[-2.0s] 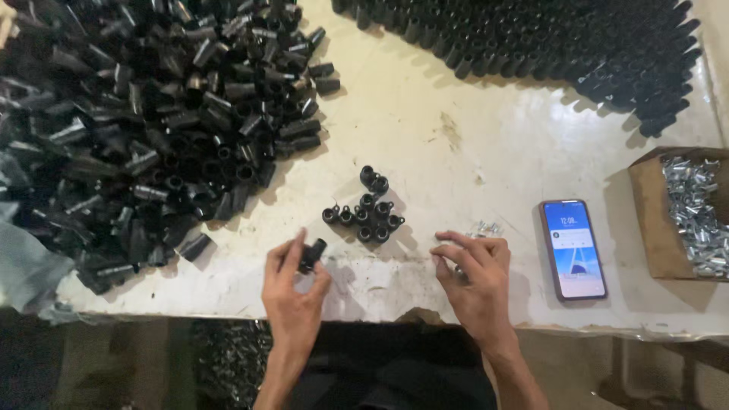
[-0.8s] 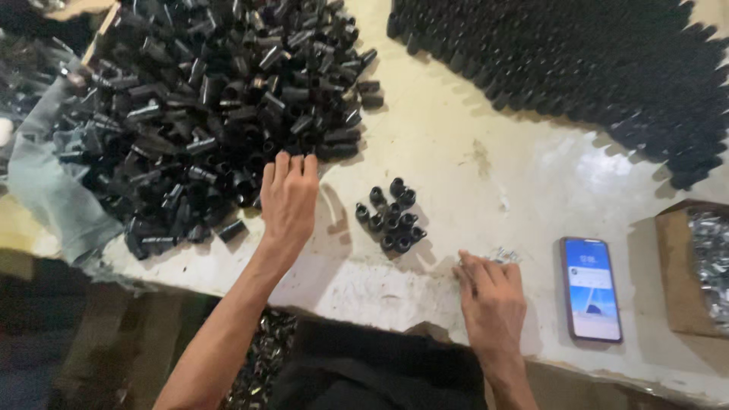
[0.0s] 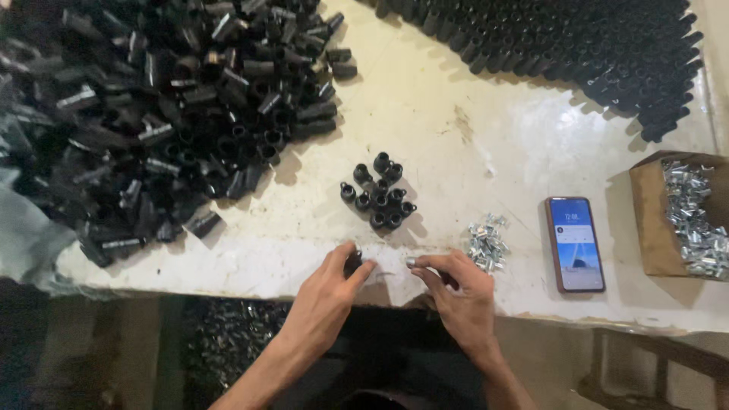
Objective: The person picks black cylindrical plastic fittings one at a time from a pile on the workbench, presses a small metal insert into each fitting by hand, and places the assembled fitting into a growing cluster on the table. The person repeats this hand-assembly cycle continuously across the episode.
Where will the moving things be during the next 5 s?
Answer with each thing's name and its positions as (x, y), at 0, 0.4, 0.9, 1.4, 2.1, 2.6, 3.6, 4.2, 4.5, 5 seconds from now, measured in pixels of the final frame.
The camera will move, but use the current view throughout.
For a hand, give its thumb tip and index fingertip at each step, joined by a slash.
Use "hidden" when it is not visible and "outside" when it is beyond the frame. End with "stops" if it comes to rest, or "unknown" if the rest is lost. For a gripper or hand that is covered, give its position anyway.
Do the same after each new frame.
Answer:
black plastic fitting: (353, 262) (372, 270) (353, 209) (353, 209) (353, 209) (353, 209) (353, 209) (353, 209) (353, 209) hidden
black plastic fitting: hidden hidden hidden (380, 261) (383, 261) (337, 206) (346, 199) stops
black plastic fitting: hidden hidden hidden hidden hidden hidden (381, 272) (382, 275) (322, 225) (336, 204)
small metal insert: (411, 263) (379, 274) hidden hidden hidden hidden hidden hidden hidden hidden
small metal insert: hidden hidden hidden (437, 248) (387, 265) hidden hidden hidden hidden hidden
left hand: (340, 286)/(368, 249) (369, 288)/(371, 260) (287, 200)/(273, 179) (390, 272)/(376, 252) (382, 277)/(382, 251) (310, 225)/(312, 198) (390, 286)/(362, 233) (383, 292)/(386, 266) (328, 246)/(324, 221) (296, 206)/(275, 194)
right hand: (416, 273)/(420, 262) (394, 283)/(381, 269) (461, 249)/(466, 227) (450, 259)/(439, 237) (393, 270)/(390, 259) (431, 255)/(431, 238) (404, 284)/(405, 275) (396, 287)/(389, 275) (445, 262)/(460, 237) (446, 257)/(448, 237)

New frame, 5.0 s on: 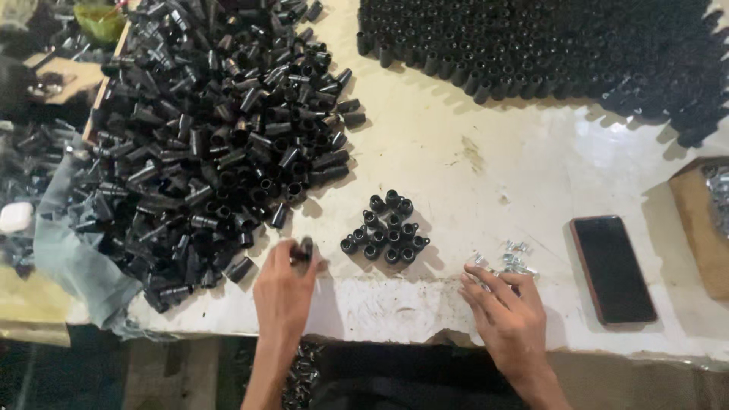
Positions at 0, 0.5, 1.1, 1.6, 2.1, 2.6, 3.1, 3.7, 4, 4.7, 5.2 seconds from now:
black plastic fitting: (302, 252) (389, 307) (389, 311) (396, 312) (401, 316) (345, 252) stops
black plastic fitting: hidden hidden hidden hidden hidden hidden (375, 310) (384, 316) (386, 321) (349, 265) (349, 265)
black plastic fitting: hidden hidden hidden hidden hidden hidden (276, 296) (276, 296) (276, 296) (276, 296) (388, 323)
small metal insert: hidden (440, 307) (400, 315) (401, 314) (402, 318) hidden hidden hidden hidden hidden hidden
left hand: (315, 251)/(296, 241) (407, 312)/(393, 298) (395, 323)/(390, 300) (398, 328)/(394, 301) (390, 327)/(392, 300) (292, 217)/(303, 185) (383, 302)/(381, 282) (400, 330)/(389, 304) (397, 333)/(387, 306) (280, 303)/(277, 282) (399, 331)/(393, 309)
right hand: (464, 294)/(461, 273) (438, 320)/(438, 301) (420, 324)/(402, 312) (408, 323)/(411, 310) (411, 330)/(417, 303) (475, 294)/(466, 277) (425, 284)/(411, 264) (401, 332)/(394, 318) (403, 339)/(396, 320) (468, 292)/(474, 276) (436, 325)/(437, 297)

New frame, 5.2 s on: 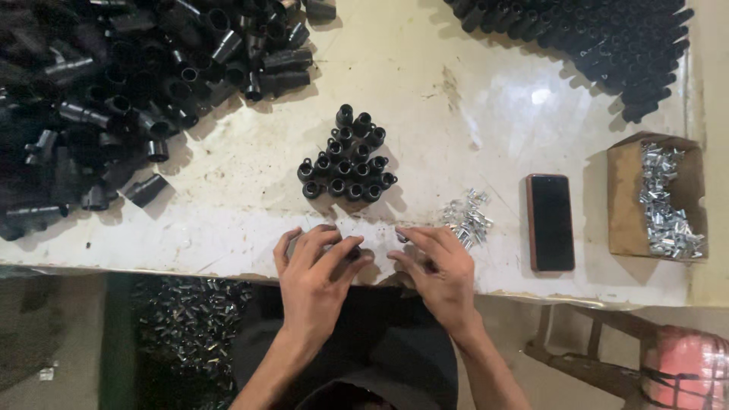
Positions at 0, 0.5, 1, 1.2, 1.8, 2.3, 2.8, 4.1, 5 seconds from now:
black plastic fitting: (351, 255) (360, 249) (291, 189) (291, 189) (291, 189) (291, 189) (291, 189) hidden hidden
black plastic fitting: (146, 190) (146, 190) (153, 190) (155, 190) (197, 224) (371, 247) (371, 245) (307, 191) (307, 191)
black plastic fitting: hidden hidden hidden hidden hidden hidden hidden (338, 242) (310, 231)
small metal insert: (401, 237) (367, 253) hidden hidden hidden hidden hidden hidden hidden
small metal insert: hidden hidden hidden hidden hidden (413, 238) (377, 243) hidden hidden
left hand: (357, 263)/(355, 241) (362, 265)/(360, 237) (172, 207)/(171, 162) (161, 208)/(148, 167) (224, 242)/(192, 213) (375, 261)/(374, 232) (374, 264)/(371, 233) (346, 271)/(354, 235) (318, 239)/(308, 213)
right hand: (397, 259)/(404, 232) (384, 265)/(374, 254) (431, 235)/(434, 216) (424, 242)/(429, 227) (422, 248)/(424, 234) (414, 249)/(418, 235) (390, 254)/(389, 243) (386, 258)/(381, 241) (398, 249)/(412, 228)

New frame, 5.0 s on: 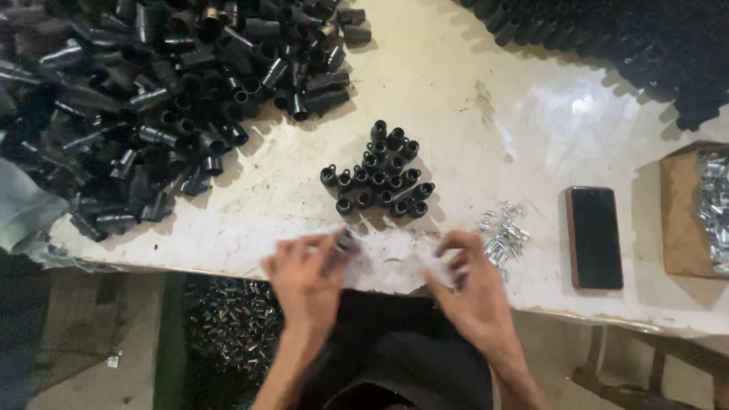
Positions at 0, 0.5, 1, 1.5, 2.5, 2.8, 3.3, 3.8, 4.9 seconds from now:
black plastic fitting: (345, 241) (325, 154) stops
black plastic fitting: hidden hidden hidden hidden (275, 141) (377, 260) (380, 256) hidden hidden
black plastic fitting: hidden hidden hidden hidden hidden hidden hidden (340, 77) (388, 261)
left hand: (353, 250)/(344, 225) (303, 113)/(293, 101) (389, 286)/(385, 256) (395, 285)/(386, 253) (283, 155)/(273, 104) (381, 283)/(376, 258) (376, 262)/(366, 237) (332, 98)/(338, 77) (386, 278)/(387, 252)
right hand: (431, 262)/(446, 241) (456, 248)/(469, 240) (409, 276)/(417, 259) (400, 279)/(398, 265) (459, 252)/(461, 236) (393, 272)/(395, 262) (412, 276)/(423, 247) (466, 246)/(468, 229) (399, 274)/(400, 261)

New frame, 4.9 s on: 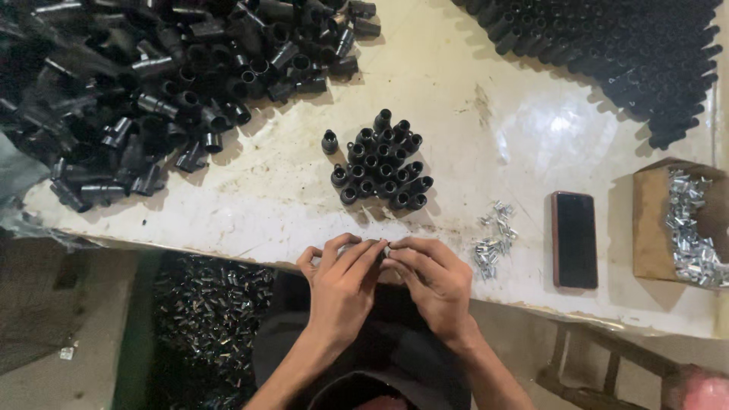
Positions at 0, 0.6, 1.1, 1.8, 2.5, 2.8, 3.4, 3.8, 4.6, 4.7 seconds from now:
black plastic fitting: (384, 251) (303, 176) (334, 160) (334, 160) (334, 160) (334, 160) (334, 160) (334, 160) hidden hidden
black plastic fitting: hidden hidden hidden (374, 257) (326, 184) (329, 180) (329, 180) (329, 180) hidden hidden
black plastic fitting: hidden hidden hidden (318, 90) (318, 90) (333, 93) (379, 256) (376, 256) (319, 178) (319, 178)
small metal insert: hidden hidden hidden hidden hidden hidden (396, 260) (377, 261) hidden hidden
left hand: (378, 269)/(381, 243) (298, 200)/(296, 175) (312, 83)/(317, 63) (373, 277)/(362, 236) (292, 201)/(304, 167) (308, 101)/(315, 74) (376, 272)/(373, 245) (377, 277)/(371, 251) (275, 118)/(282, 97) (276, 144)/(269, 122)
right hand: (393, 265)/(395, 252) (475, 242)/(487, 216) (466, 236)/(475, 227) (393, 268)/(401, 257) (468, 250)/(472, 229) (463, 242)/(466, 230) (400, 275)/(399, 255) (391, 276)/(387, 260) (467, 236)/(480, 219) (460, 241)/(469, 228)

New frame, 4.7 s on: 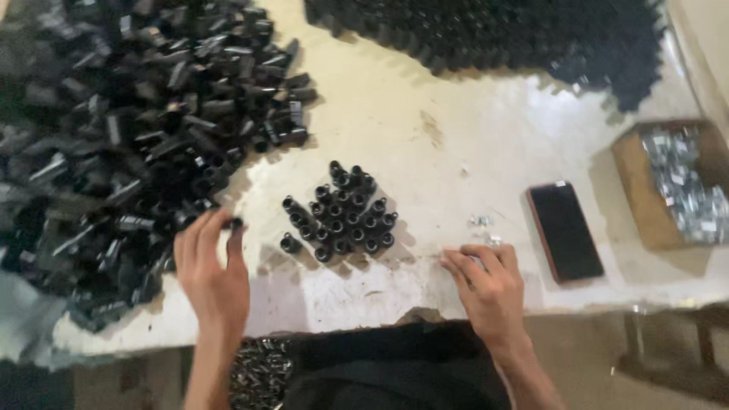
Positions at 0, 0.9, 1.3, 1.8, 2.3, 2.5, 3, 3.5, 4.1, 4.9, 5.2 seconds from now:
cluster of upright black fittings: (342, 214) (342, 214) (342, 214) (342, 214) (340, 210) (360, 202) (445, 90) (475, 80) stops
black plastic fitting: (233, 225) (366, 300) (370, 303) (276, 254) (293, 234) hidden hidden hidden hidden hidden hidden
left hand: (244, 224)/(229, 209) (372, 317)/(360, 291) (373, 318)/(366, 292) (293, 262)/(275, 242) (261, 170)/(284, 153) (287, 132)/(313, 115) outside (342, 13)/outside (278, 146)/(273, 130) (306, 146)/(297, 116) (312, 197)/(333, 168)
right hand: (445, 262)/(449, 248) (374, 311)/(370, 300) (380, 317)/(376, 305) (455, 282)/(459, 258) (328, 342)/(307, 307) (333, 295)/(319, 263) (424, 127)/(401, 125) (431, 165)/(417, 142) (449, 255)/(448, 237) (442, 268)/(424, 247) (425, 267)/(425, 251)

